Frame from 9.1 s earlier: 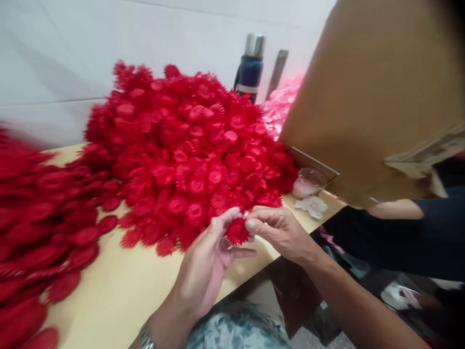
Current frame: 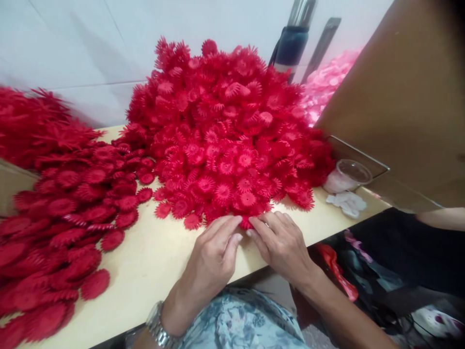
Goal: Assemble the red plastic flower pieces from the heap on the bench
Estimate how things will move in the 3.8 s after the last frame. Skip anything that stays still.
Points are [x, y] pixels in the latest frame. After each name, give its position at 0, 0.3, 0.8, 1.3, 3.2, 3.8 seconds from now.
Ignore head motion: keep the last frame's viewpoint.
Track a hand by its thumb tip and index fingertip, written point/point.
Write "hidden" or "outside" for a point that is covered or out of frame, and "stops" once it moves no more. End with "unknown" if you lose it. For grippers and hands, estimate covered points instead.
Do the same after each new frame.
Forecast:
stack of red plastic flower pieces: [246, 223] [249, 227] [220, 241] [234, 242] [247, 226] [231, 224]
left hand: [236, 235]/[244, 216] [243, 230]/[248, 218] [225, 238]/[225, 223] [228, 236]/[236, 225] [259, 225]/[252, 211] [229, 217]/[234, 205]
right hand: [252, 229]/[248, 222] [259, 227]/[251, 232] [257, 218]/[252, 218] [236, 244]/[237, 244] [253, 219]/[255, 229] [257, 184]/[252, 180]

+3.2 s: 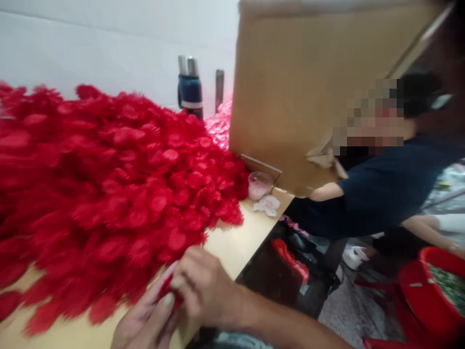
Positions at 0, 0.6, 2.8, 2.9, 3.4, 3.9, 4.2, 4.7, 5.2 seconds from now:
stack of red plastic flower pieces: [170, 290] [145, 301] hidden [132, 307] [112, 319] [145, 314] [136, 322] [133, 324] [125, 336]
left hand: [183, 282]/[180, 261] [141, 293]/[149, 270] unknown
right hand: [175, 278]/[180, 288] [171, 236]/[166, 231] [197, 244]/[191, 251] [184, 236]/[181, 242] [135, 287]/[132, 287] [151, 299]/[150, 314] [156, 252]/[157, 260] [144, 312]/[149, 322] [133, 241]/[138, 247]

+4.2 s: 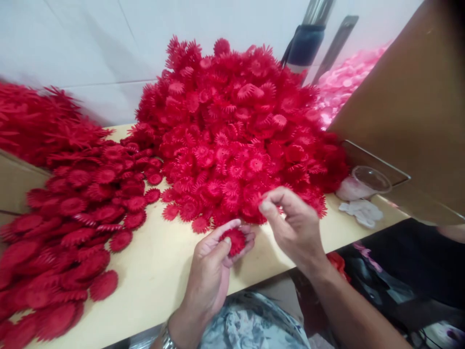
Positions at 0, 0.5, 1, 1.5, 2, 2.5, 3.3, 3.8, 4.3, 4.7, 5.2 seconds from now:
stack of red plastic flower pieces: [233, 241] [229, 242] [226, 246] [228, 244] [229, 244] [228, 239] [237, 246] [232, 251] [231, 250] [230, 237] [219, 240]
left hand: [234, 233]/[239, 221] [237, 244]/[238, 220] [227, 241]/[231, 224] [231, 239]/[235, 225] [230, 235]/[237, 223] [230, 239]/[236, 221] [247, 256]/[245, 223] [242, 248]/[243, 228] [243, 242]/[243, 248] [237, 229]/[234, 252] [235, 225]/[233, 246]
right hand: [261, 199]/[259, 205] [237, 238]/[238, 247] [250, 181]/[251, 188] [232, 238]/[233, 248] [249, 171]/[248, 178] [228, 238]/[227, 238] [243, 242]/[241, 247] [269, 205]/[257, 202] [280, 174]/[278, 163] [272, 185]/[268, 185] [253, 224]/[246, 213]

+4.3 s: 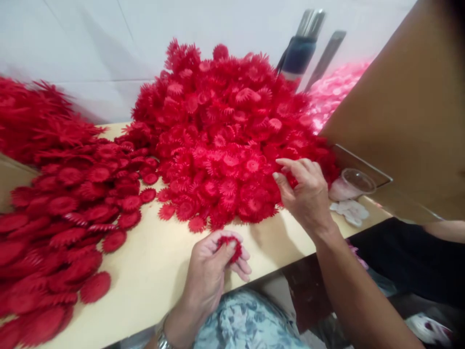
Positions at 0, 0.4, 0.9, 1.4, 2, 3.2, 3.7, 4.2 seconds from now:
stack of red plastic flower pieces: [230, 249] [228, 236] [217, 240] [200, 249] [220, 250] [208, 261] [212, 272] [207, 260]
red fringed flower piece: hidden hidden [239, 238] [239, 238] [227, 242] hidden hidden hidden
left hand: [241, 241]/[241, 247] [235, 228]/[232, 251] [233, 225]/[231, 246] [209, 238]/[212, 237] [223, 236]/[224, 258] [218, 251]/[221, 254] [215, 244]/[222, 266] [218, 246]/[222, 255]
right hand: [276, 176]/[274, 165] [269, 186]/[265, 187] [250, 223]/[244, 213] [249, 223]/[243, 207] [228, 248]/[226, 244] [248, 227]/[238, 212] [231, 249]/[227, 253] [243, 229]/[238, 214]

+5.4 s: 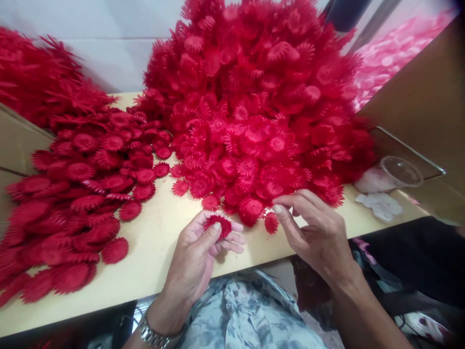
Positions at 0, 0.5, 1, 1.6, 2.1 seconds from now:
stack of red plastic flower pieces: [218, 228] [245, 223] [243, 199] [227, 215] [240, 223]
left hand: [224, 223]/[225, 223] [252, 222]/[262, 228] [247, 200]/[256, 197] [235, 212]/[239, 213] [247, 215]/[243, 225]
right hand: [280, 210]/[276, 207] [269, 219]/[264, 217] [263, 197]/[257, 192] [271, 214]/[268, 221] [306, 222]/[299, 217]

